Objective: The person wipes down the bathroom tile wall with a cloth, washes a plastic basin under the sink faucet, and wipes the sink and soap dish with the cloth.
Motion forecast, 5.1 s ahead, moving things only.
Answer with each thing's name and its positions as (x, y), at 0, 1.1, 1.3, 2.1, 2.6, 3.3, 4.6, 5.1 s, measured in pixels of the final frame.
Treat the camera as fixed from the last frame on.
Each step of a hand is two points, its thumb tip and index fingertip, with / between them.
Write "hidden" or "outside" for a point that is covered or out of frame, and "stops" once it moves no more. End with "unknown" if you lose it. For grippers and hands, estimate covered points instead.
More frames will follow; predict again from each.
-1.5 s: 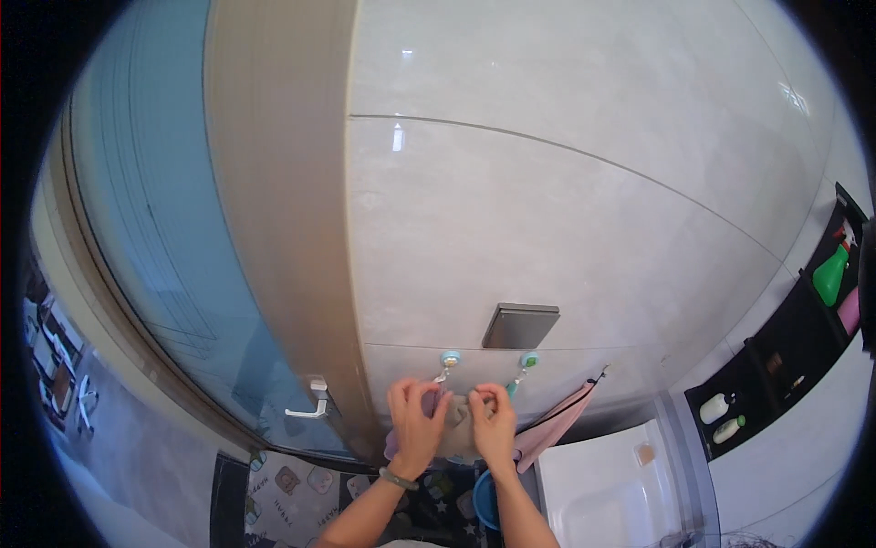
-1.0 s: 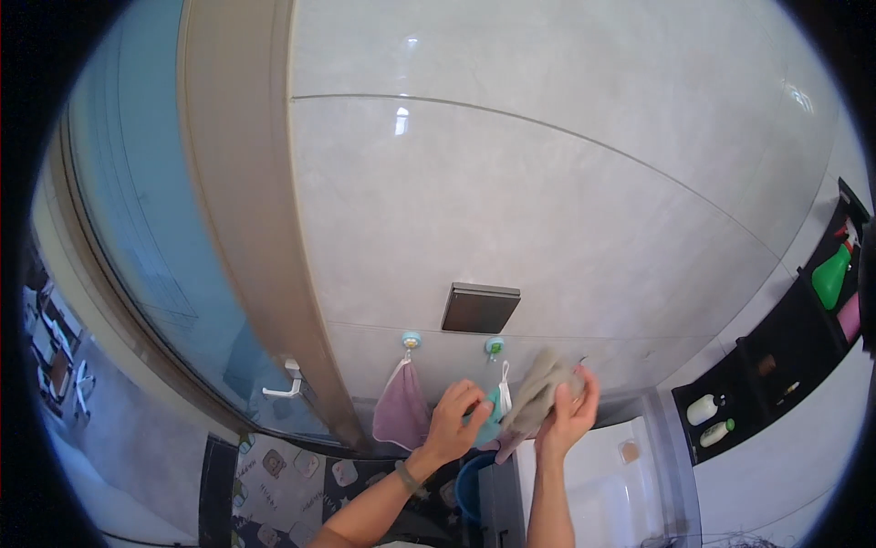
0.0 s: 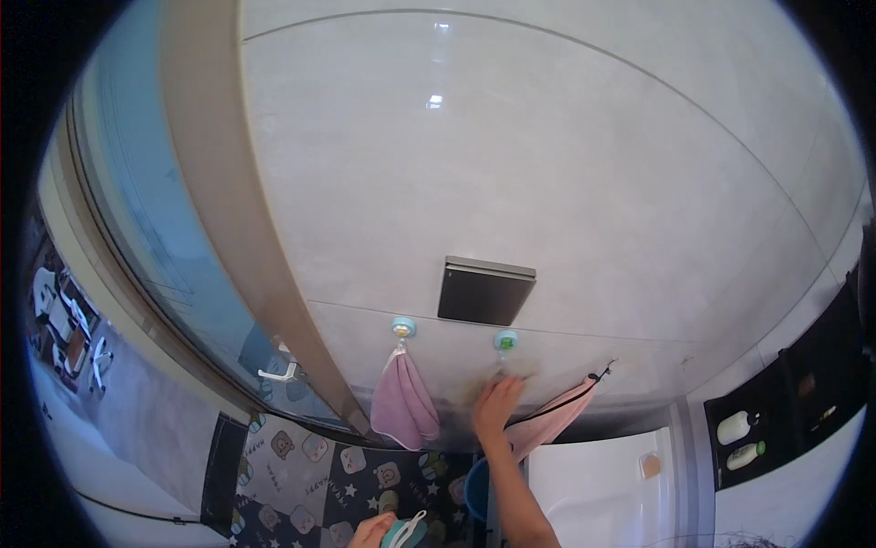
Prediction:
beige cleaning cloth: (506, 382) (472, 390) (467, 366) (502, 408) (500, 410) (490, 462) (570, 435) (568, 457)
teal towel: (402, 534) (362, 504) (358, 507) (385, 513) (412, 507) (452, 450) (460, 410) (460, 410)
pink towel with black trim: (550, 419) (550, 419) (550, 419) (550, 419) (550, 419) (550, 419) (550, 424) (478, 466)
left hand: (381, 519)/(397, 516) (332, 505)/(344, 502) (329, 504)/(341, 501) (348, 507)/(357, 503) (411, 481)/(416, 468) (485, 422)/(483, 405) (518, 434)/(519, 417) (482, 479)/(470, 473)
right hand: (481, 385)/(502, 370) (468, 381)/(497, 380) (449, 370)/(482, 364) (514, 406)/(526, 405) (500, 399)/(487, 382) (497, 410)/(496, 405) (610, 393)/(609, 396) (609, 439)/(603, 427)

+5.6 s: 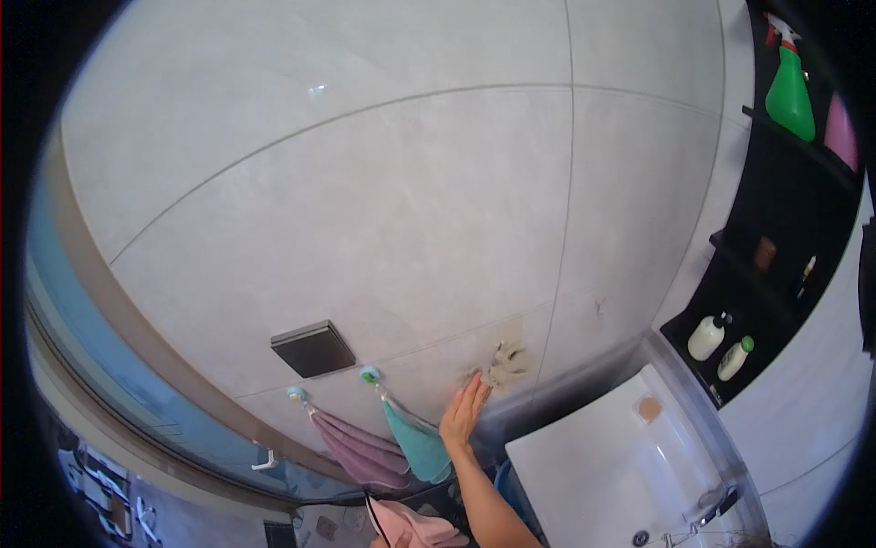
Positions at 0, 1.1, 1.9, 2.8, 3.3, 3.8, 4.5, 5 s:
beige cleaning cloth: (493, 367) (563, 349) (601, 364) (586, 347) (515, 422) (628, 367) (576, 388) (545, 316)
pink towel with black trim: (411, 526) (387, 505) (445, 493) (446, 477) (455, 481) (441, 493) stops
left hand: (406, 535)/(406, 536) (390, 519)/(389, 519) (438, 506)/(434, 510) (455, 487)/(447, 496) (462, 486)/(453, 497) (441, 507)/(433, 520) (434, 512)/(427, 512) (439, 506)/(430, 517)
right hand: (454, 391)/(477, 373) (517, 369)/(536, 358) (577, 365)/(581, 364) (577, 348)/(583, 339) (545, 405)/(525, 399) (618, 364)/(612, 360) (595, 370)/(581, 361) (500, 351)/(513, 323)

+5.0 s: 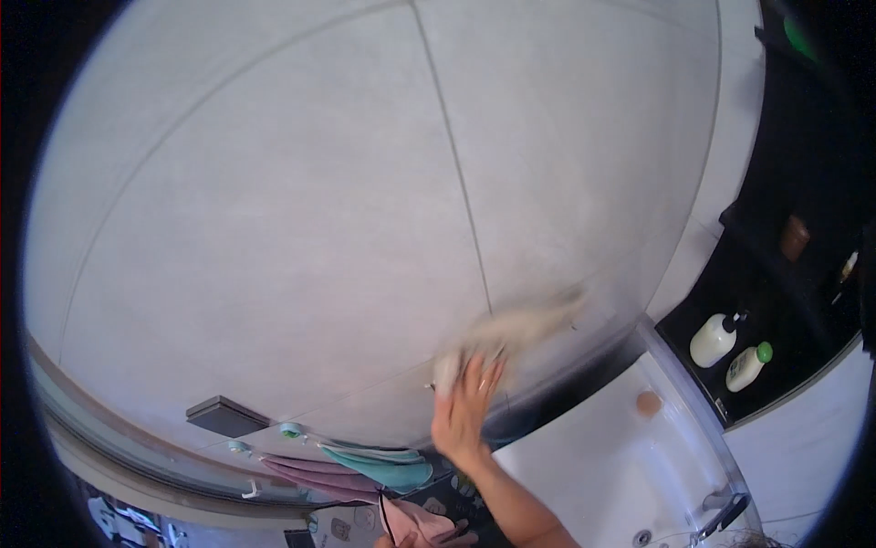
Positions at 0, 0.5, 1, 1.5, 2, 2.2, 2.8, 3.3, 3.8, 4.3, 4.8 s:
beige cleaning cloth: (500, 336) (368, 314) (117, 263) hidden (56, 314) hidden (105, 283) (377, 345) (481, 485) outside outside
pink towel with black trim: (415, 523) (405, 504) (374, 495) hidden hidden hidden hidden (387, 509) (399, 505) (423, 521) (435, 532)
left hand: (413, 534)/(410, 540) (394, 533)/(394, 525) (371, 542)/(380, 531) (347, 539)/(361, 529) (341, 539)/(355, 530) (342, 538)/(355, 530) (355, 541)/(368, 535) (369, 544)/(370, 532) outside/(372, 531) outside/(391, 530) (389, 522)/(387, 497)
right hand: (443, 387)/(459, 347) (323, 361)/(338, 315) (157, 355)/(146, 338) unknown

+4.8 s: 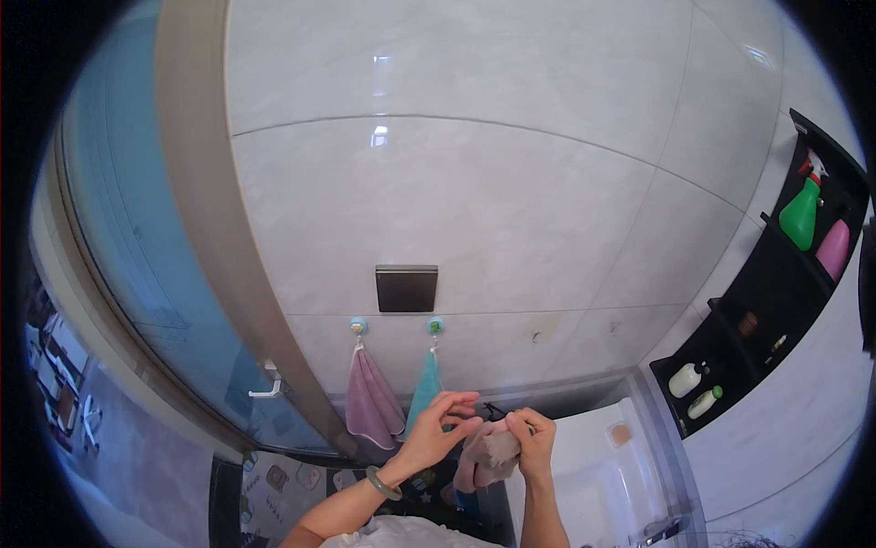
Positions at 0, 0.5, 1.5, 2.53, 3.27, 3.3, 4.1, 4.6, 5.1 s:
beige cleaning cloth: (495, 455) (515, 456) (524, 392) (466, 439) (364, 482) (363, 484) (334, 502) (337, 457) (369, 419)
pink towel with black trim: (469, 463) (466, 468) (492, 417) (512, 397) stops
left hand: (476, 423)/(480, 403) (515, 414)/(517, 414) (523, 360)/(516, 360) (432, 409)/(430, 410) (350, 464)/(373, 465) (345, 468)/(369, 469) (323, 506)/(326, 494) (334, 471)/(332, 458) (392, 430)/(389, 419)
right hand: (509, 416)/(504, 428) (544, 412)/(538, 426) (540, 357)/(539, 360) (517, 407)/(497, 409) (383, 487)/(382, 491) (385, 486)/(383, 489) (502, 513)/(527, 501) (521, 525)/(542, 500) (540, 525)/(552, 503)

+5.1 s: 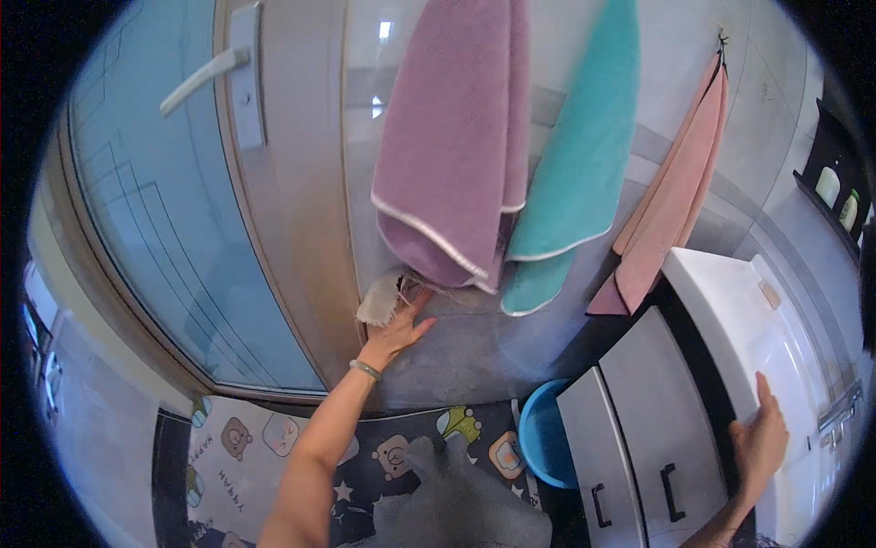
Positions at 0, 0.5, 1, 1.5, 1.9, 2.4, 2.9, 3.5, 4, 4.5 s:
beige cleaning cloth: (386, 299) (407, 406) (422, 329) (427, 408) (477, 322) (510, 392) (413, 362) (398, 394) (343, 353) (383, 438)
left hand: (429, 319)/(424, 298) (410, 406)/(413, 401) (463, 335)/(462, 309) (446, 412)/(457, 405) (503, 336)/(505, 322) (504, 397)/(513, 388) (414, 371)/(420, 357) (400, 399)/(404, 390) (356, 363)/(355, 340) (383, 437)/(389, 428)
right hand: (745, 434)/(767, 376) (757, 424)/(774, 368) (757, 430)/(774, 375) (758, 427)/(776, 372) (754, 433)/(774, 380) (750, 432)/(768, 374) (754, 430)/(773, 376) (758, 425)/(774, 369) (736, 410)/(760, 367) (555, 476)/(546, 478)

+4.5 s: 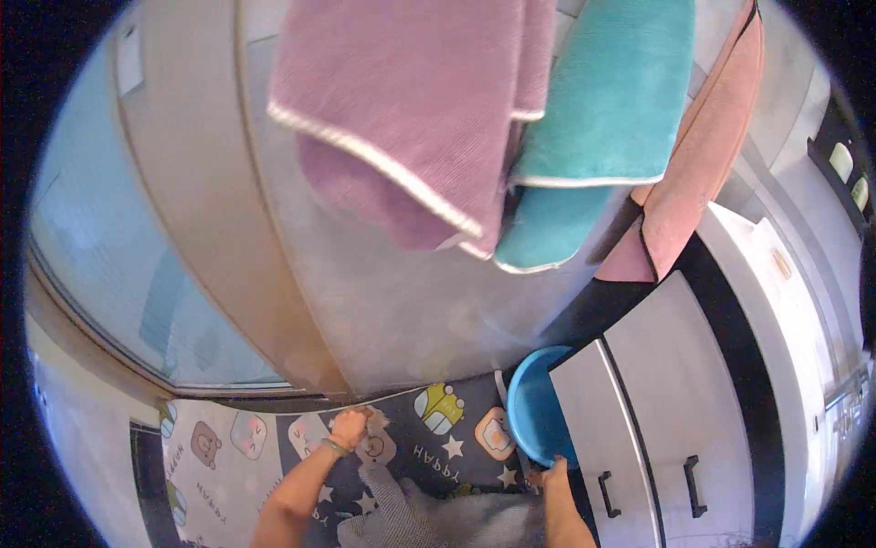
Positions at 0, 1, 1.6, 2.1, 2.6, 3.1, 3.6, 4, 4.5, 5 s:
blue plastic basin: (545, 407) (505, 515) hidden hidden hidden hidden hidden hidden hidden hidden
chrome swivel faucet: (845, 404) (845, 404) (845, 404) (845, 422) (843, 425) hidden hidden hidden hidden hidden
left hand: (370, 422)/(376, 410) outside unknown
right hand: (562, 453)/(552, 456) outside unknown

